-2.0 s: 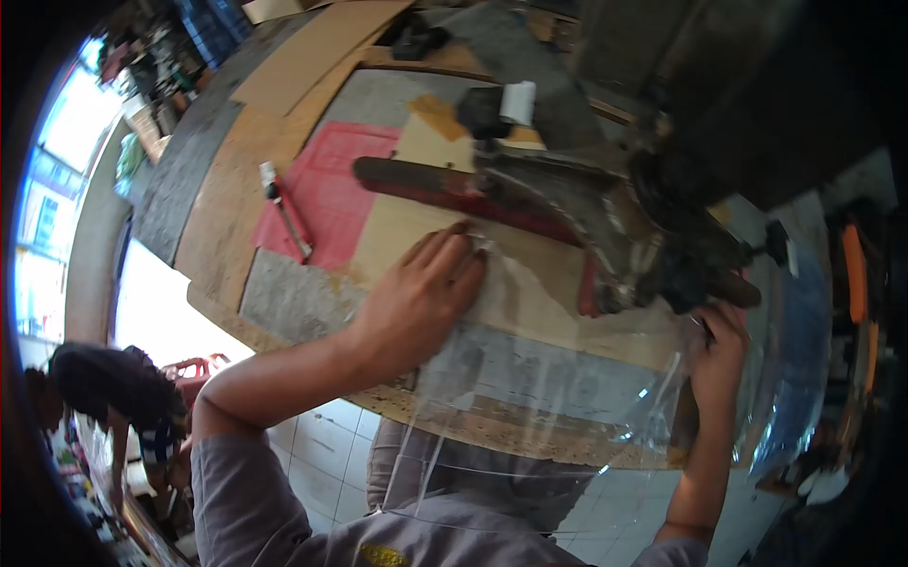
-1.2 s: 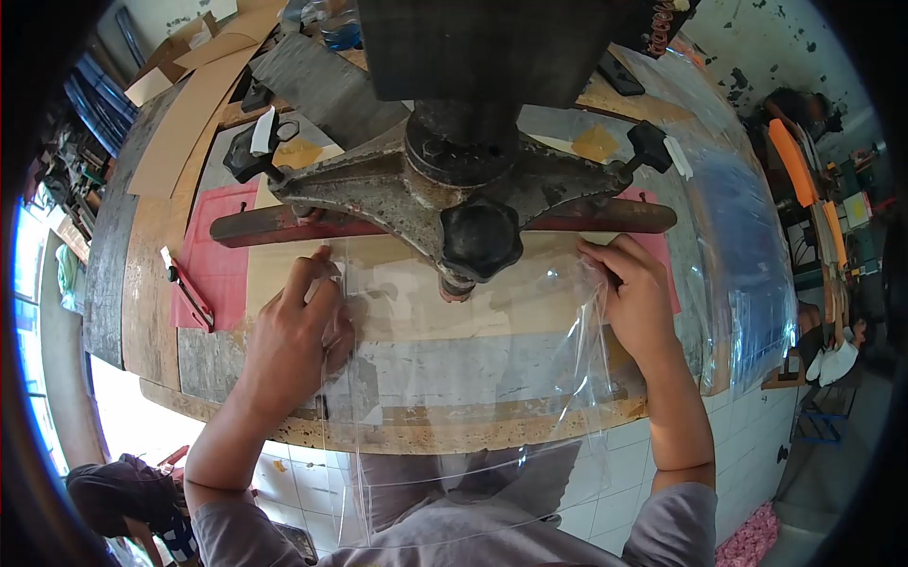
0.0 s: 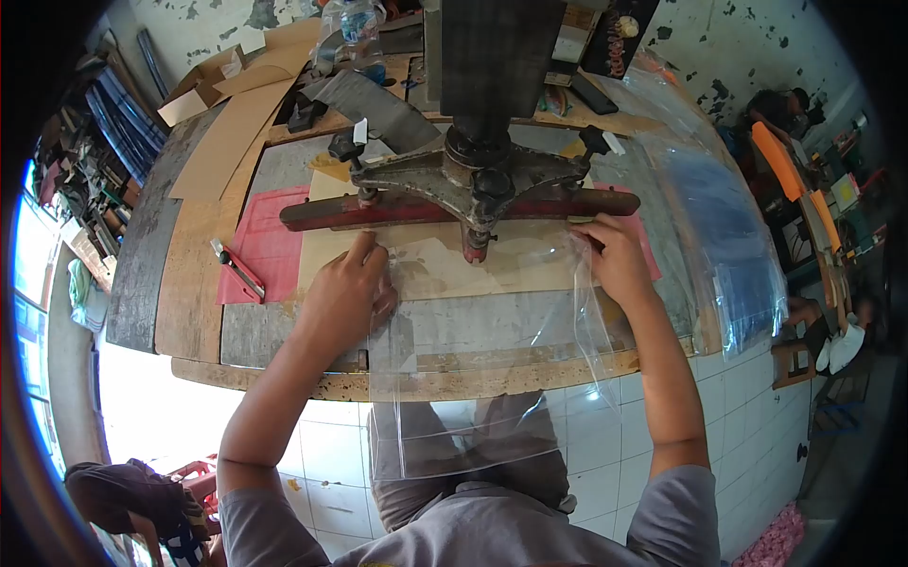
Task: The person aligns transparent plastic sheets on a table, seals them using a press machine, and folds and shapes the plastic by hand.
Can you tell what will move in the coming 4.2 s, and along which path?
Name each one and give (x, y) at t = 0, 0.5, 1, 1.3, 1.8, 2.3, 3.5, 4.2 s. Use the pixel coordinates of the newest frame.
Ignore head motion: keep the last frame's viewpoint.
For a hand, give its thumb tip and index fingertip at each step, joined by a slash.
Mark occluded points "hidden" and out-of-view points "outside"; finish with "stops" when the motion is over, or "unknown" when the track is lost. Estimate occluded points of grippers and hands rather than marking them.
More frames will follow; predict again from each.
left hand: (381, 293)/(377, 271) (382, 289)/(376, 273) (382, 291)/(375, 272) (355, 341)/(357, 319) (343, 340)/(342, 318) (342, 339)/(340, 318) stops
right hand: (579, 240)/(574, 227) (580, 240)/(575, 230) (587, 239)/(581, 229) (628, 315)/(623, 299) (645, 362)/(637, 329) (628, 382)/(638, 338) unknown

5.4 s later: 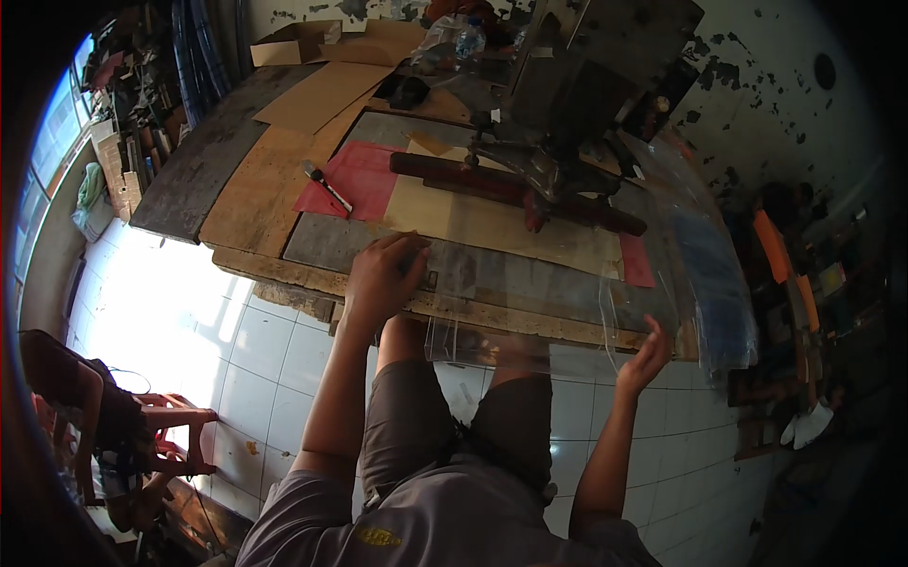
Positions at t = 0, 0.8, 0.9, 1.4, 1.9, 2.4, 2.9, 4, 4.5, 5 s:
transparent plastic bag: (522, 281) (524, 331) (534, 356) (567, 380) (577, 357) (586, 387) (560, 385) (542, 383) (546, 383) (554, 389)
left hand: (423, 252)/(422, 243) (450, 309)/(454, 288) (461, 338)/(453, 289) (489, 365)/(527, 355) (543, 350)/(571, 297) (563, 406)/(596, 374) (545, 484)/(592, 362) (544, 372)/(601, 373) (565, 463)/(597, 361) (568, 389)/(576, 381)
right hand: (654, 332)/(648, 318) (602, 314)/(612, 299) (617, 336)/(627, 320) (648, 373)/(660, 365) (661, 401)/(677, 376) (669, 399)/(689, 379) (656, 394)/(664, 379) (600, 420)/(601, 409) (609, 399)/(618, 380) (610, 392)/(617, 378)

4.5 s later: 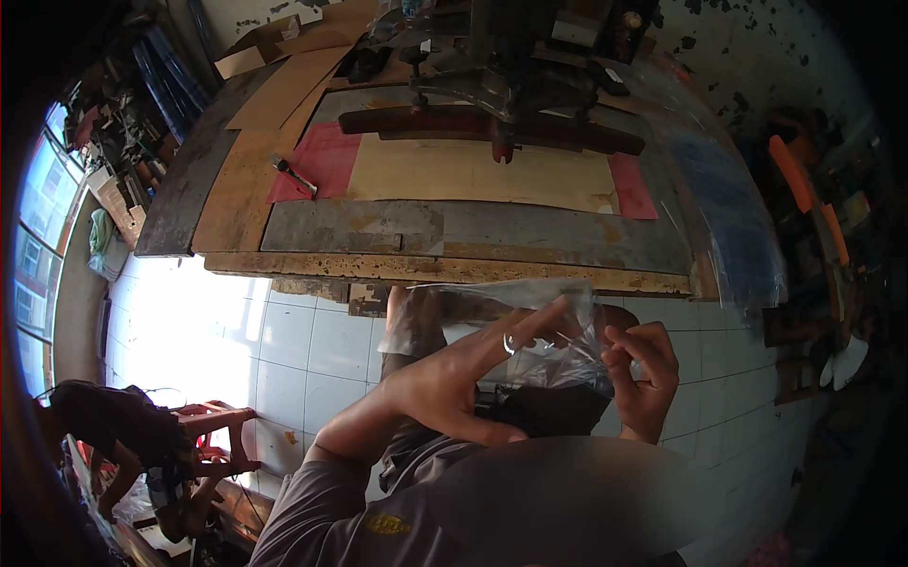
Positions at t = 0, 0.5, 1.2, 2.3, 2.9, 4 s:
transparent plastic bag: (511, 340) (525, 345) (516, 371) (522, 381) (504, 386) (524, 377)
left hand: (529, 438)/(561, 309) (536, 346)/(543, 335) (547, 357)/(542, 346) (546, 351)/(540, 342) (545, 348)/(540, 335) (523, 325)/(519, 319)
right hand: (603, 353)/(608, 330) (602, 345)/(608, 327) (534, 388)/(557, 333) (533, 378)/(558, 340) (553, 349)/(567, 332) (620, 302)/(618, 298)

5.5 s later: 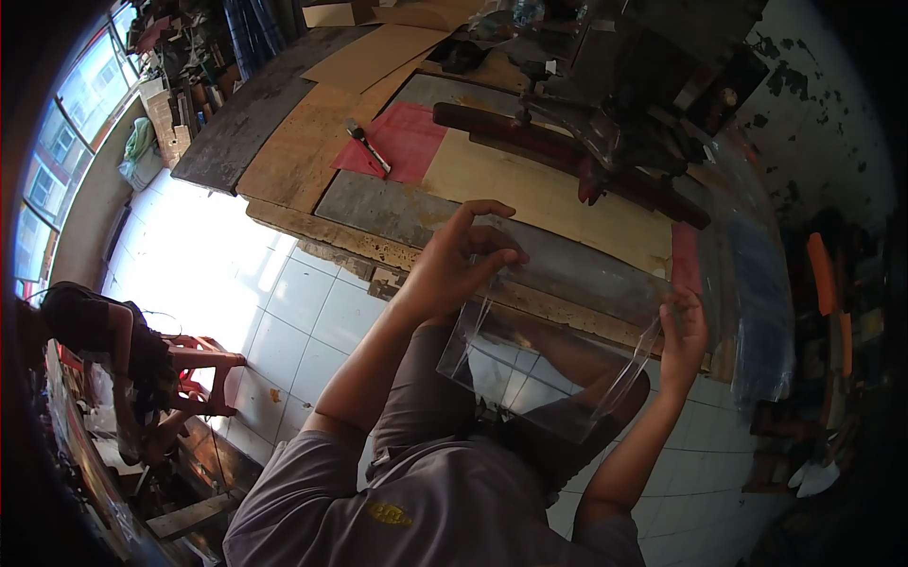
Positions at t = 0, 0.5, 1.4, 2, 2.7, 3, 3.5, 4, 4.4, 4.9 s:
transparent plastic bag: (560, 347) (549, 377) (551, 403) (551, 394) (526, 359) (528, 361) (535, 372) (541, 379) (543, 382) (540, 369)
left hand: (509, 257)/(504, 214) (557, 308)/(567, 246) (564, 330)/(560, 320) (550, 311)/(546, 311) (433, 220)/(448, 232) (425, 220)/(441, 230) (408, 222)/(426, 232) (400, 229)/(420, 235) (401, 234)/(420, 241) (401, 238)/(419, 243)
right hand: (669, 303)/(678, 287) (599, 340)/(604, 335) (617, 361)/(619, 352) (609, 366)/(618, 345) (632, 351)/(640, 321) (635, 360)/(647, 349) (669, 341)/(671, 342) (678, 344)/(678, 342) (689, 343)/(688, 329) (683, 330)/(680, 328)

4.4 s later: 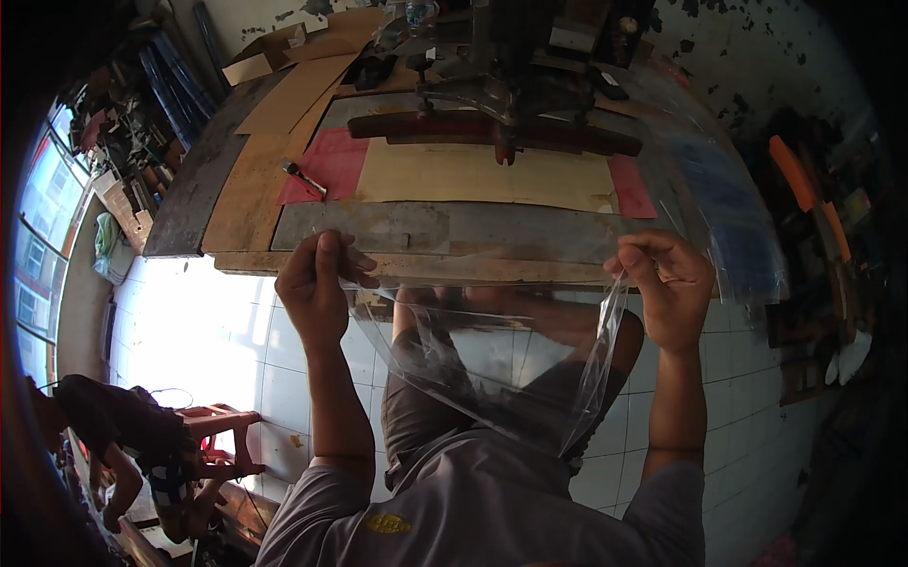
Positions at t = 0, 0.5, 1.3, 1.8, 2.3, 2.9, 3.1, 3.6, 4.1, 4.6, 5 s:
transparent plastic bag: (482, 329) (477, 319) (481, 302) (475, 304) (473, 304) (476, 311) (476, 317) (491, 306) (489, 304) stops
left hand: (326, 235)/(347, 237) (327, 238)/(347, 240) (333, 216)/(356, 223) (328, 223)/(350, 229) (328, 228)/(350, 232) (321, 226)/(343, 229) (321, 229)/(342, 232) (328, 232)/(350, 232) (316, 239)/(341, 238) (314, 245)/(337, 238) (325, 234)/(346, 230)
right hand: (624, 251)/(620, 239) (614, 241)/(614, 242) (612, 251)/(611, 229) (601, 275)/(599, 253) (597, 267)/(594, 252) (609, 252)/(608, 249) (615, 247)/(613, 246) (632, 228)/(628, 206) (622, 230)/(617, 205) (616, 221)/(612, 207) (619, 217)/(615, 218)

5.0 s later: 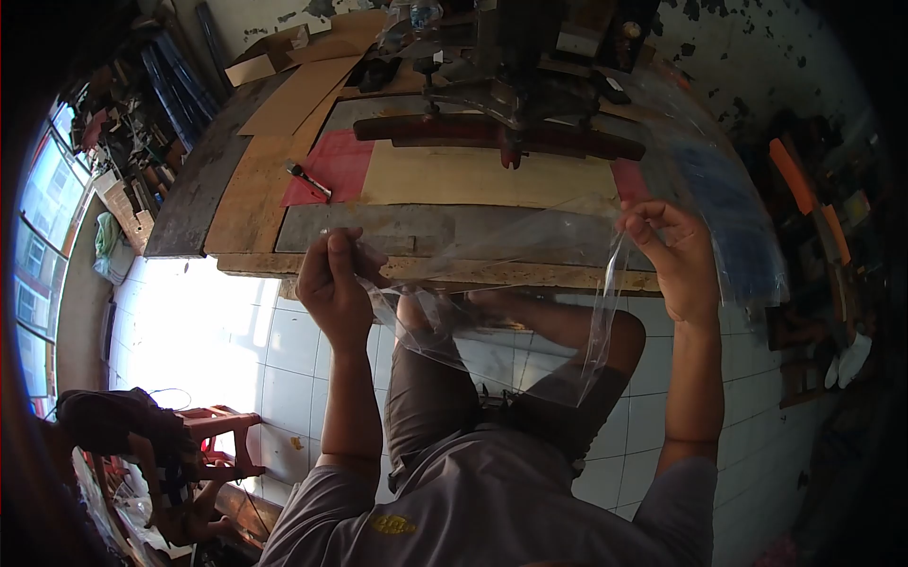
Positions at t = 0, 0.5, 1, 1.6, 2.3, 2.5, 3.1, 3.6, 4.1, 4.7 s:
transparent plastic bag: (497, 301) (513, 295) (518, 304) (499, 298) (519, 310) (523, 284) (521, 253) (524, 241) stops
left hand: (334, 236)/(354, 232) (394, 217)/(413, 221) (412, 216)/(425, 218) (399, 259)/(404, 256) (409, 197)/(411, 212) (432, 181)/(422, 195) (432, 172)/(428, 169) (430, 165)/(430, 160) stops
right hand: (625, 221)/(621, 222) (644, 221)/(634, 218) (633, 231)/(625, 232) (596, 280)/(596, 272) (616, 213)/(610, 220) (588, 190)/(589, 189) (582, 180)/(583, 177) (592, 180)/(586, 170) stops

